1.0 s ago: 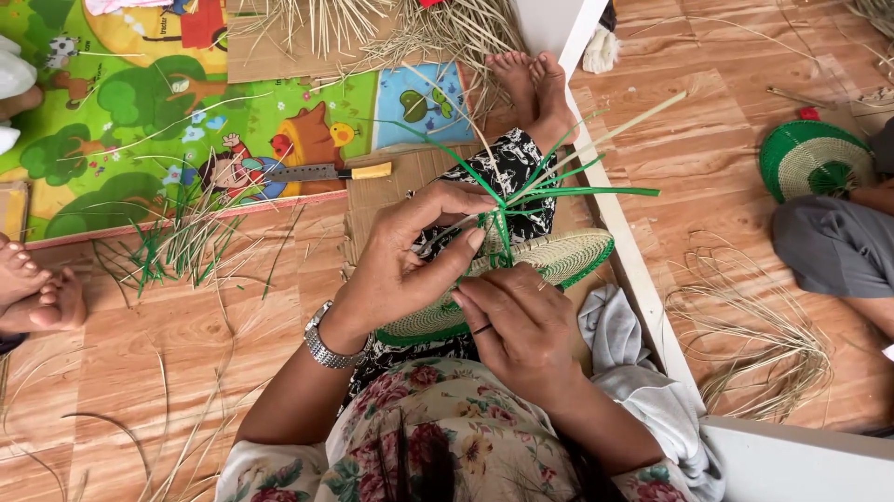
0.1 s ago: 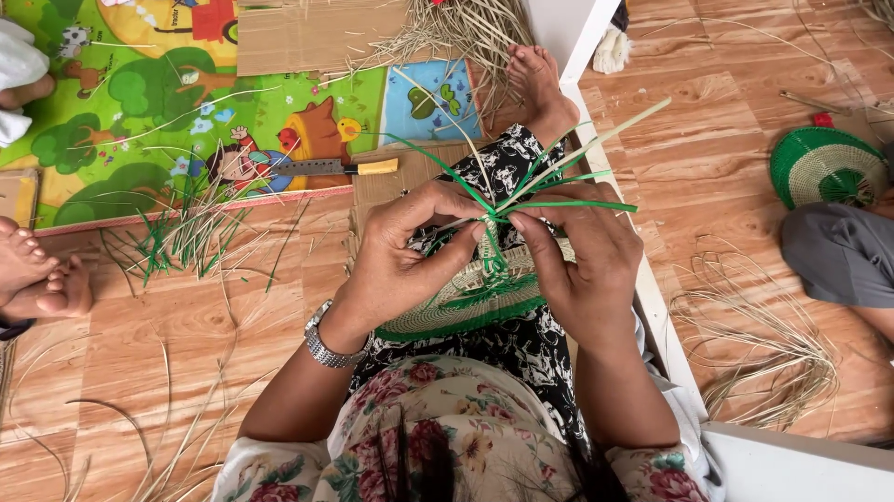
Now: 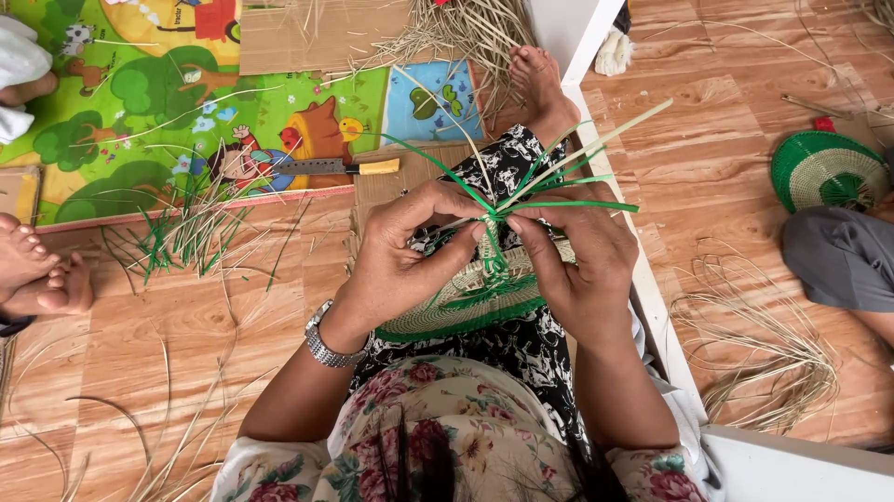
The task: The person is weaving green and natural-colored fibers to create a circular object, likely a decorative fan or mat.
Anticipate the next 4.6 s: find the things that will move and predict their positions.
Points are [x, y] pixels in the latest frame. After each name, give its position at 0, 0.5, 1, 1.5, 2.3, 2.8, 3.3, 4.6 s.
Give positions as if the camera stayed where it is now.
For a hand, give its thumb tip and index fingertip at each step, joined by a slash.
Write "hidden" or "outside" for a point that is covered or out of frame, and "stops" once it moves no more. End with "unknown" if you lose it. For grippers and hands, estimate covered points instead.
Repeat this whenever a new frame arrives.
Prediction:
green and natural woven fan with loose fibers: [492, 279] [486, 283] [476, 280] [477, 281] [486, 279] [484, 278] [482, 277] [472, 275]
left hand: [476, 230]/[478, 211] [481, 236]/[478, 220] [468, 214]/[463, 210] [467, 212]/[459, 205] [473, 220]/[472, 200] [459, 191]/[459, 191] [462, 205]/[457, 186] [460, 180]/[456, 184]
right hand: [513, 214]/[515, 213] [501, 233]/[499, 233] [490, 238]/[480, 236] [481, 217]/[480, 207] [507, 219]/[507, 223] [513, 198]/[508, 193] [493, 176]/[525, 171] [461, 219]/[481, 211]

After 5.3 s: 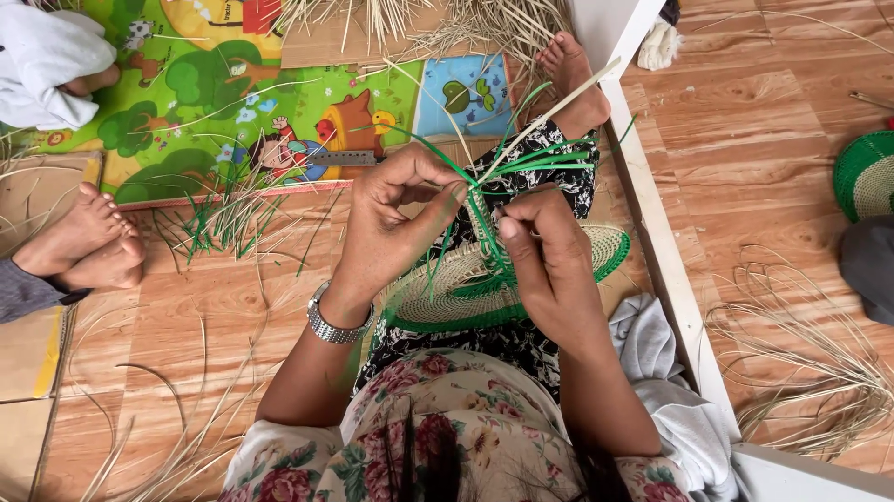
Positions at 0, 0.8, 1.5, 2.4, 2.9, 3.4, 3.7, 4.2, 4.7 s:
thin black weaving pin: hidden hidden hidden [507, 245] [588, 252] [582, 284] [567, 296] [504, 292] hidden
left hand: [464, 190]/[461, 187] [453, 189]/[451, 195] [453, 199]/[451, 187] [456, 211]/[456, 204] [463, 232]/[460, 216] [462, 211]/[465, 215] [482, 244]/[479, 228] [471, 218]/[470, 206] [471, 219]/[469, 210]
right hand: [512, 218]/[505, 219] [496, 221]/[476, 203] [497, 224]/[467, 206] [488, 239]/[481, 252] [544, 259]/[537, 258] [534, 286]/[522, 280] [528, 287]/[516, 285] [504, 286]/[482, 279] [495, 286]/[481, 282]

